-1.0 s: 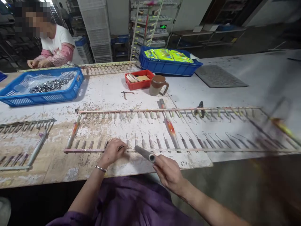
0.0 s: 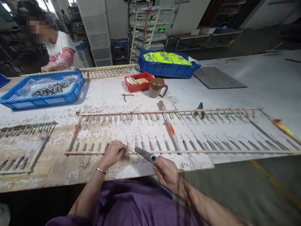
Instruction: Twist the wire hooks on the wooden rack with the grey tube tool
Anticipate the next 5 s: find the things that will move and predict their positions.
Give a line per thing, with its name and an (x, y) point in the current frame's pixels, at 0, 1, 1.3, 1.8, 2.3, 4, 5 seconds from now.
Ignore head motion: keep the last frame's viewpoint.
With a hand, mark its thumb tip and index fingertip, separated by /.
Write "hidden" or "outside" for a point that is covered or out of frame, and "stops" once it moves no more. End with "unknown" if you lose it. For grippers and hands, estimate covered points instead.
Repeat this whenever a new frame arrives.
grey T-shaped tube tool: (138, 158) (137, 154) (138, 153) (136, 147) (131, 152) (133, 149) (136, 148)

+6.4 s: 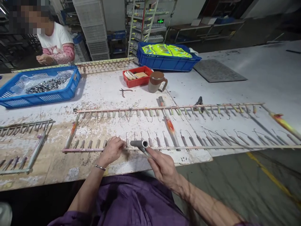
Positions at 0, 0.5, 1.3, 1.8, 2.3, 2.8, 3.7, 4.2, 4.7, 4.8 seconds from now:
grey T-shaped tube tool: (140, 145) (133, 152) (153, 145) (152, 145) (150, 144) (140, 148) (138, 150) (146, 149) (142, 146) (149, 144)
left hand: (122, 146)/(125, 148) (122, 146)/(126, 148) (129, 143)/(126, 147) (131, 144)/(133, 145) (132, 146)/(134, 149) (129, 146)/(133, 149) (130, 146)/(133, 149) stops
right hand: (147, 158)/(142, 146) (146, 160)/(139, 148) (160, 158)/(157, 149) unknown

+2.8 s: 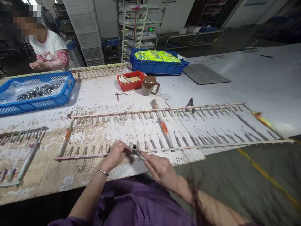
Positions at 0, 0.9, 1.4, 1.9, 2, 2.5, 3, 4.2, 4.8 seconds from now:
grey T-shaped tube tool: (135, 150) (134, 152) (141, 150) (138, 148) (144, 146) (139, 150) (146, 152) (138, 148) (136, 151)
right hand: (147, 161)/(139, 150) (147, 161)/(140, 151) (148, 160)/(142, 149) (150, 159)/(143, 148) (151, 160)/(146, 148) (150, 159)/(143, 149) stops

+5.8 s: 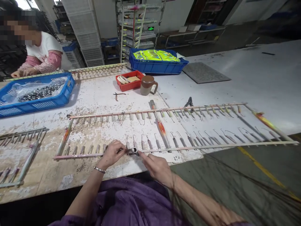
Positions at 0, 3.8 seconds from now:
left hand: (125, 149)/(126, 152) (133, 147)/(133, 149)

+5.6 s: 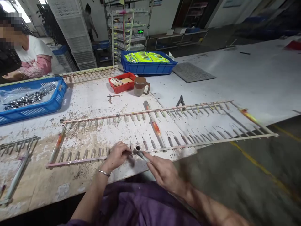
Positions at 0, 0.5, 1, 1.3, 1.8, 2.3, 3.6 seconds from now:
grey T-shaped tube tool: (138, 151) (137, 153) (139, 151) (140, 151) (146, 154) (143, 145) (145, 146)

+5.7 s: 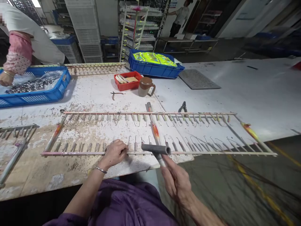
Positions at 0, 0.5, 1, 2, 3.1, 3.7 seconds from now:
grey T-shaped tube tool: (156, 150) hidden hidden (139, 154) (152, 135) (149, 135)
left hand: (124, 150)/(127, 152) (125, 149)/(127, 152) (123, 146)/(125, 146) (126, 149)/(126, 153) (123, 145)/(125, 143) (122, 144)/(124, 142)

